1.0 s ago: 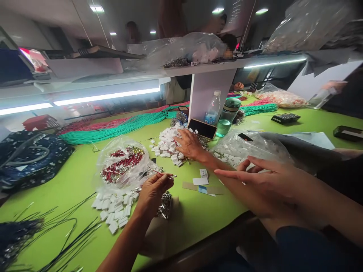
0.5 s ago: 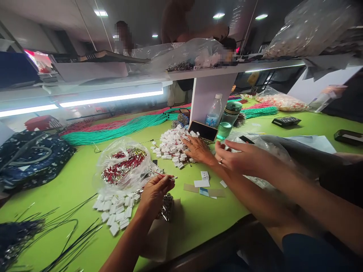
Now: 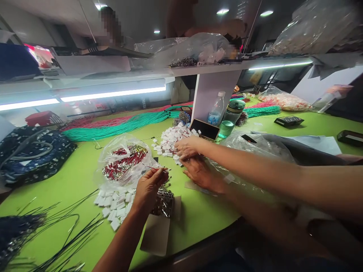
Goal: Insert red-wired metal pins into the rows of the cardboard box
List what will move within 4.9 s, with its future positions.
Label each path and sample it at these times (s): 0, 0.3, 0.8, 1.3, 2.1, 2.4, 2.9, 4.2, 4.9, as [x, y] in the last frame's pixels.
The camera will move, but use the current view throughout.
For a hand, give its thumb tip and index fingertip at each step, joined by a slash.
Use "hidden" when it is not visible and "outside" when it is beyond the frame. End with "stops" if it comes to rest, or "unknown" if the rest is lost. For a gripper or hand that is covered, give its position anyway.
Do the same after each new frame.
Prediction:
red wire with metal ends: [159, 169] [159, 169] [160, 171] [158, 176] [157, 180] [159, 181] [160, 182] [157, 177] [156, 180]
left hand: [164, 168]/[163, 171] [163, 167]/[161, 169] [162, 170]/[162, 171] [162, 176]/[163, 177] [157, 178]/[156, 177] [160, 178]/[159, 178] [163, 182]/[160, 182] [152, 174]/[157, 178] [130, 178]/[131, 177]
right hand: [185, 171]/[178, 161] [187, 176]/[181, 169] [169, 174]/[167, 173] [171, 177]/[171, 177] [168, 184]/[169, 182] [169, 183]/[169, 184] [171, 185]/[171, 189] [173, 175]/[169, 177] [163, 177]/[162, 179]

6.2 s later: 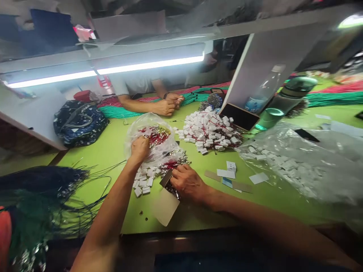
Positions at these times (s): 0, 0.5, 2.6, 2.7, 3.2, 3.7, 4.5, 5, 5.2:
red wire with metal ends: hidden [146, 139] [148, 162] [149, 162] [152, 162] [155, 160] [154, 161] [150, 162] [150, 162]
small silver metal pin: hidden hidden [183, 230] [186, 229] [193, 218] [196, 210] [194, 217] [192, 220] [194, 218]
left hand: [148, 145]/[149, 145] [147, 140]/[147, 143] [153, 161]/[148, 163] [153, 161]/[149, 163] [157, 163]/[151, 160] [161, 163]/[156, 162] [161, 163]/[155, 161] [154, 162]/[150, 161] [153, 161]/[149, 161]
right hand: [173, 181]/[176, 184] [172, 184]/[174, 184] [193, 225]/[184, 230] [197, 228]/[186, 235] [199, 219]/[190, 220] [201, 212]/[192, 210] [198, 217]/[191, 218] [197, 220]/[188, 224] [198, 215]/[191, 223]

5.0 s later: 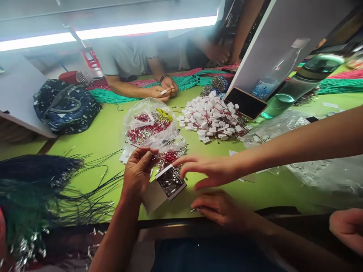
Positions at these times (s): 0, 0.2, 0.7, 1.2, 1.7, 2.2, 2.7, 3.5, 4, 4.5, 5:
red wire with metal ends: [148, 151] [148, 151] [146, 153] [149, 151] [149, 152] [156, 150] [159, 151] [167, 151] [149, 154] [153, 153] [155, 153]
small silver metal pin: [193, 209] [196, 207] [190, 173] [189, 176] [185, 161] [179, 155] [172, 155] [169, 144] [156, 149] [160, 154] [161, 154]
left hand: [153, 152]/[148, 151] [151, 151]/[147, 150] [151, 152]/[147, 150] [153, 151]/[149, 150] [153, 150]/[148, 150] [157, 148]/[152, 148] [158, 150]/[154, 150] [165, 161]/[174, 156] [155, 153]/[154, 152] [152, 149]/[149, 151] [154, 152]/[152, 153]
right hand: [198, 210]/[189, 213] [200, 204]/[193, 212] [189, 173]/[188, 175] [191, 172]/[188, 178] [184, 161]/[183, 164] [181, 159]/[180, 156] [173, 157]/[173, 156] [169, 144]/[172, 144] [157, 146]/[162, 145] [163, 158]/[165, 156] [164, 156]/[165, 155]

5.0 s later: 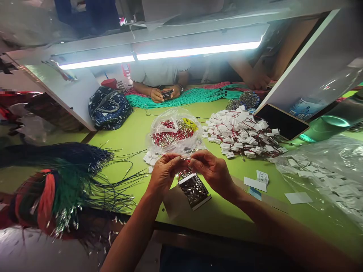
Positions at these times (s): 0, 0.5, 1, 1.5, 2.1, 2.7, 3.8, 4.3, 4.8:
red wire with metal ends: [181, 158] [183, 160] [183, 161] [185, 160] [193, 162] hidden hidden hidden hidden
red wire with metal ends: hidden hidden hidden hidden hidden hidden hidden [172, 130] [185, 151]
small silver metal pin: [188, 159] [189, 162] [189, 163] [192, 162] [201, 162] hidden hidden hidden hidden
left hand: [182, 156]/[178, 157] [185, 160]/[183, 160] [186, 161]/[184, 161] [180, 155]/[181, 157] [164, 150]/[163, 147] [178, 158]/[178, 156] [171, 130]/[170, 131] [170, 133]/[173, 135] [184, 155]/[186, 155]
right hand: [191, 162]/[190, 161] [194, 169]/[192, 175] [193, 167]/[191, 171] [194, 165]/[191, 167] [203, 162]/[202, 162] [191, 185]/[194, 190] [199, 188]/[203, 196] [201, 180]/[204, 190] [199, 163]/[199, 167]

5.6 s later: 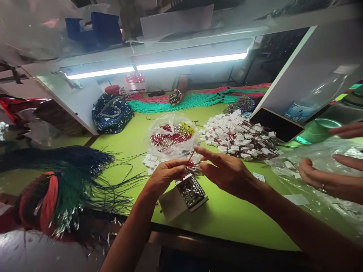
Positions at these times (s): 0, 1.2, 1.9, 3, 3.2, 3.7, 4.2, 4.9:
red wire with metal ends: [191, 157] [177, 158] [172, 156] stops
small silver metal pin: [198, 166] [186, 158] [178, 158] hidden hidden hidden hidden [197, 108]
left hand: [187, 167]/[190, 161] [176, 160]/[177, 159] [173, 156]/[174, 153] [173, 156]/[173, 156] [173, 156]/[173, 156] [174, 157]/[174, 157] [175, 158]/[176, 157] [175, 156]/[173, 155]
right hand: [204, 167]/[195, 160] [189, 157]/[186, 158] [182, 157]/[184, 161] [202, 186]/[203, 194] [201, 191]/[201, 197] [203, 186]/[202, 192] [203, 184]/[202, 190] [198, 110]/[197, 112]

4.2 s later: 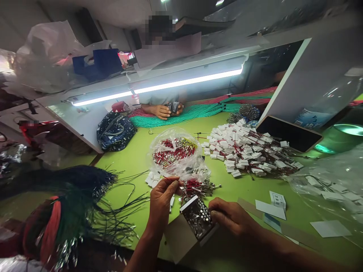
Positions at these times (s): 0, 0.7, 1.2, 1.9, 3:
small silver metal pin: hidden [197, 127] [188, 184] [186, 184] [186, 186]
left hand: [177, 181]/[178, 179] [176, 180]/[175, 177] [175, 177]/[173, 177] [180, 184]/[177, 182] [184, 187]/[182, 185]
right hand: [211, 211]/[210, 217] [197, 129]/[197, 130] [191, 186]/[189, 188] [190, 186]/[189, 189] [190, 192]/[191, 199]

